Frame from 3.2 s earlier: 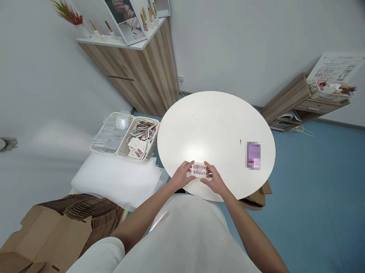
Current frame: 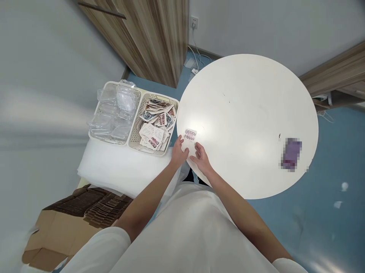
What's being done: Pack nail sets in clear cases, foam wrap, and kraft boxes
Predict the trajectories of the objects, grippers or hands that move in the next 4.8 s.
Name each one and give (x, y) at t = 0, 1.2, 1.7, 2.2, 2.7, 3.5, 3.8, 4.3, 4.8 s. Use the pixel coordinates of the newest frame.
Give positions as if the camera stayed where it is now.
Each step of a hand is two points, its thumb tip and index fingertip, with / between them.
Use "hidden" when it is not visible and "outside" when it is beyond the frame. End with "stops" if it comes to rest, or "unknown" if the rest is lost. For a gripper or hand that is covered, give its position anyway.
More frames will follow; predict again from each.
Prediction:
clear hinged plastic case: hidden hidden hidden (122, 127) (116, 131) (180, 192) (208, 189) (239, 188) (251, 179)
left hand: (187, 149)/(181, 136) (152, 195)/(149, 183) (124, 158)/(115, 147) (124, 134)/(115, 127) (114, 136)/(107, 126) (169, 200)/(173, 184) (200, 189)/(199, 178) (244, 177)/(237, 161) (238, 189)/(236, 163)
right hand: (191, 156)/(197, 143) (165, 186)/(163, 178) (135, 147)/(133, 137) (126, 128)/(123, 125) (123, 129)/(122, 125) (190, 196)/(193, 183) (222, 198)/(222, 184) (254, 189)/(252, 185) (263, 187)/(262, 184)

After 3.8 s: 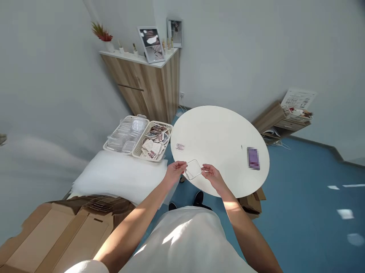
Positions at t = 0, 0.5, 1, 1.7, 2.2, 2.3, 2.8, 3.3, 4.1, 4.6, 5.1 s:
clear hinged plastic case: (193, 169) (215, 170) (223, 162) (223, 162) (223, 163) (223, 164) (222, 163) (219, 163) (216, 167) (217, 163) (218, 159)
left hand: (187, 165)/(187, 164) (216, 159)/(212, 154) (216, 173)/(211, 154) (217, 171)/(218, 153) (219, 174)/(219, 156) (218, 174)/(218, 156) (218, 173)/(215, 160) (216, 174)/(212, 162) (210, 175)/(209, 167) (211, 174)/(212, 167) (213, 170)/(211, 161)
right hand: (203, 172)/(203, 166) (223, 166)/(224, 167) (230, 166)/(230, 167) (225, 173)/(225, 163) (228, 173)/(228, 164) (228, 173)/(228, 164) (231, 159)/(227, 161) (227, 168)/(226, 164) (220, 174)/(221, 168) (221, 173)/(219, 170) (224, 169)/(222, 165)

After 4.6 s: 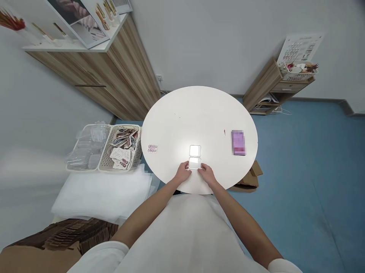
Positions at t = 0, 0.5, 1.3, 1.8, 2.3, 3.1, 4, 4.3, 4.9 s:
white card of pink press-on nails: (152, 149) (152, 149) (152, 149) (154, 150) (154, 151) (194, 157) (195, 158) (195, 159) (189, 168)
clear hinged plastic case: (194, 159) (196, 154) (196, 152) (196, 152) (196, 152) (196, 152) (196, 152) (196, 155) (190, 165)
left hand: (190, 173)/(191, 163) (192, 167)/(190, 157) (147, 155)/(146, 145) (150, 155)/(152, 145) (151, 156)/(152, 146) (190, 164)/(192, 152) (192, 165)/(193, 152) (190, 163)/(190, 156) (183, 171)/(183, 164)
right hand: (199, 170)/(199, 165) (202, 164)/(201, 159) (163, 158)/(164, 148) (159, 155)/(159, 146) (160, 156)/(160, 147) (199, 165)/(200, 154) (201, 165)/(201, 154) (203, 165)/(202, 154) (198, 170)/(198, 163)

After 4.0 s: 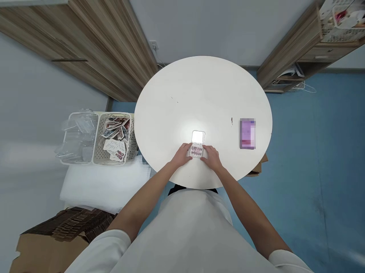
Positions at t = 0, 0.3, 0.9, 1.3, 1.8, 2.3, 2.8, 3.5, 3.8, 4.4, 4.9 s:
white card of pink press-on nails: (196, 151) (196, 152) (188, 166) (184, 175) (183, 177) (185, 175) (193, 166) (204, 156) (203, 153) (180, 147) (148, 147)
clear hinged plastic case: (197, 146) (197, 147) (188, 162) (184, 170) (183, 175) (184, 175) (193, 166) (204, 156) (203, 153) (180, 147) (148, 146)
left hand: (192, 159)/(193, 144) (190, 156)/(190, 148) (181, 169)/(182, 160) (175, 178)/(177, 168) (175, 179)/(179, 169) (174, 172)/(180, 168) (187, 172)/(186, 161) (199, 163)/(198, 160) (199, 160)/(196, 153) (178, 158)/(174, 147) (149, 153)/(145, 146)
right hand: (202, 158)/(203, 146) (204, 159)/(204, 146) (197, 168)/(198, 160) (193, 165)/(193, 157) (194, 170)/(192, 164) (195, 173)/(193, 166) (202, 163)/(201, 153) (210, 159)/(211, 154) (209, 156)/(212, 150) (185, 151)/(189, 144) (150, 153)/(157, 143)

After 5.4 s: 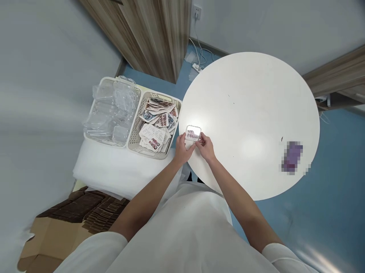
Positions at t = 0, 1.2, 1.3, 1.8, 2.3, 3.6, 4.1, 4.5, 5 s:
white foam wrap sheet: (121, 168) (121, 168) (121, 168) (121, 168) (127, 172) (123, 173) (122, 172) (122, 173) (121, 176)
left hand: (194, 145)/(186, 133) (189, 182)/(183, 174) (184, 185)/(178, 178) (140, 184)/(139, 173) (147, 175)/(149, 170) unknown
right hand: (197, 142)/(201, 132) (202, 173)/(198, 166) (196, 179)/(192, 172) (159, 193)/(157, 174) (153, 184)/(147, 171) (147, 169)/(147, 163) (145, 166)/(144, 164) (145, 178)/(144, 178) (164, 167)/(152, 167)

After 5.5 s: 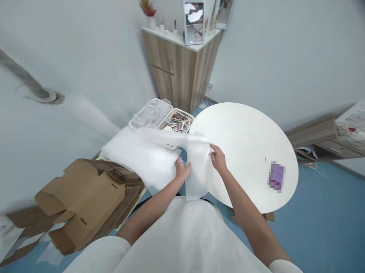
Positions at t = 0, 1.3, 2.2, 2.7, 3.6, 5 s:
white card of pink press-on nails: (198, 138) (198, 138) (198, 138) (198, 138) (197, 139) (232, 181)
clear hinged plastic case: (198, 138) (198, 138) (198, 138) (198, 138) (197, 139) (232, 181)
white foam wrap sheet: (185, 150) (217, 161) (228, 159) (225, 158) (226, 161) (226, 161)
left hand: (189, 163)/(180, 157) (222, 172)/(224, 163) (227, 173)/(228, 161) (224, 171)/(224, 160) (193, 143)/(191, 136) (224, 187)/(226, 178)
right hand: (214, 154)/(209, 145) (233, 170)/(227, 165) (240, 181)/(238, 173) (240, 176)/(239, 170) (199, 146)/(202, 140) (235, 193)/(234, 183)

